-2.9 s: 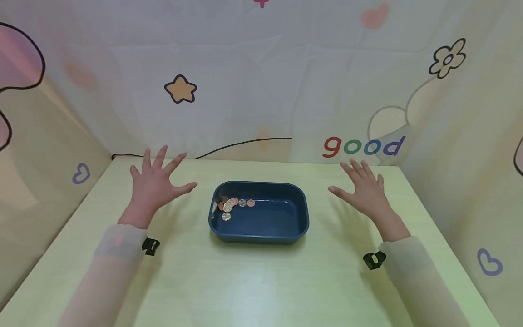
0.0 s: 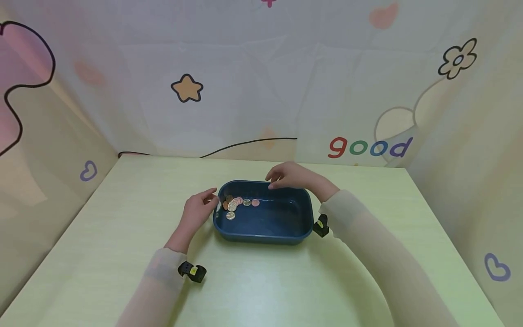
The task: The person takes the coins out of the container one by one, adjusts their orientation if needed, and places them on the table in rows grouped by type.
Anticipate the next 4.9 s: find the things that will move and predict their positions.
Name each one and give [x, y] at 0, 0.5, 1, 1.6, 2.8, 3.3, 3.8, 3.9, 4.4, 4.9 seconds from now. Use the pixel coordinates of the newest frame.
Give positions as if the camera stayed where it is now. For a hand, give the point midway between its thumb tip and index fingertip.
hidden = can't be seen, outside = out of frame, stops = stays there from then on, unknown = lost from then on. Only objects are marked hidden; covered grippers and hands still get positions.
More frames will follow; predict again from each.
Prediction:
copper coin: [255, 203] [255, 203] [255, 203] [255, 203] [245, 212] [244, 214] [243, 213] [243, 211] [243, 201] [258, 197]
right hand: [270, 183] [263, 190] [261, 192] [259, 198] [248, 208] [248, 208] [247, 206] [247, 204] [249, 195] [262, 193]

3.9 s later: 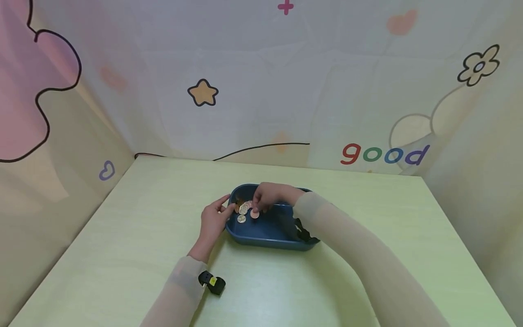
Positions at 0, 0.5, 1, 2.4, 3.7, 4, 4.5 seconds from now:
copper coin: [255, 214] [255, 204] [271, 201] [329, 201] [330, 216] stops
right hand: [258, 208] [261, 199] [274, 197] [328, 196] [329, 212] stops

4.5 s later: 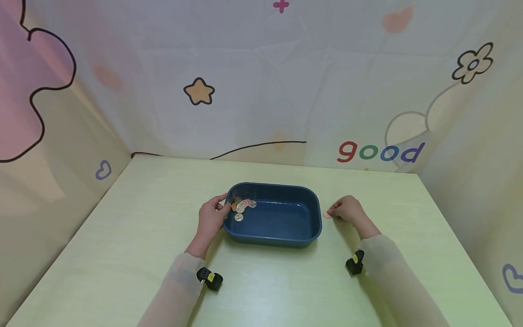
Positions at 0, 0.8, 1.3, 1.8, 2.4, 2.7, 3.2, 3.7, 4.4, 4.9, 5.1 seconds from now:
right hand: [327, 210] [328, 187] [310, 173] [283, 179] [260, 194] [253, 198] [246, 204] [244, 206] [245, 206] [246, 198] [247, 194]

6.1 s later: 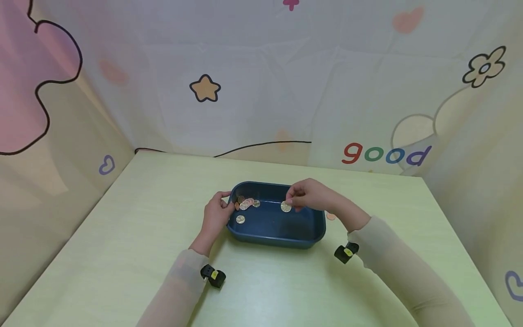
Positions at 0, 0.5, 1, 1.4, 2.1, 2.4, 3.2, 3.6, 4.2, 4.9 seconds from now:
large silver coin: [286, 206] [309, 212] [329, 220] [338, 229] [336, 236] stops
right hand: [289, 201] [311, 207] [328, 215] [336, 223] [337, 229] [336, 231] [335, 230] [334, 230] [337, 212] [317, 183]

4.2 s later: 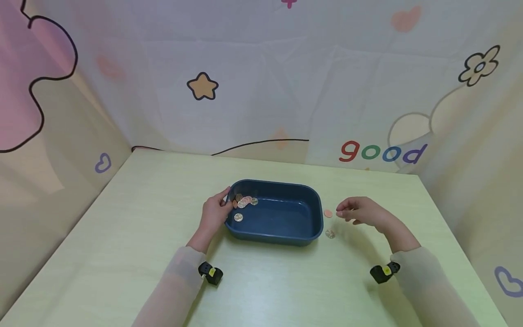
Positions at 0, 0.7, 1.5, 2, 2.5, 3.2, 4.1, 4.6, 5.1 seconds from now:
large silver coin: [242, 203] [242, 203] [242, 203] [242, 203] [242, 203] [241, 205] [243, 201] [258, 193] [282, 191]
right hand: [334, 210] [315, 181] [270, 186] [255, 194] [246, 199] [246, 202] [248, 196] [263, 188] [285, 188]

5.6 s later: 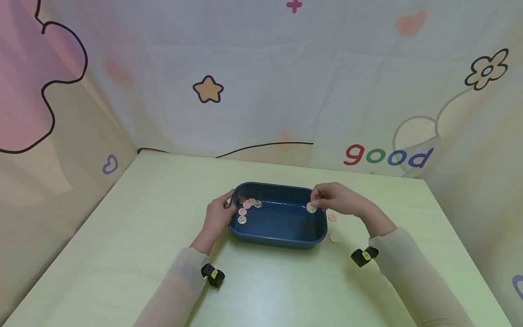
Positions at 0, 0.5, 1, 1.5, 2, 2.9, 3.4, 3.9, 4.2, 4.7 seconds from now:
large silver coin: [311, 207] [333, 216] [350, 227] [356, 236] [356, 241] stops
right hand: [312, 202] [332, 211] [348, 222] [355, 229] [355, 232] [353, 232] [353, 232] [354, 232] [354, 232] [355, 222]

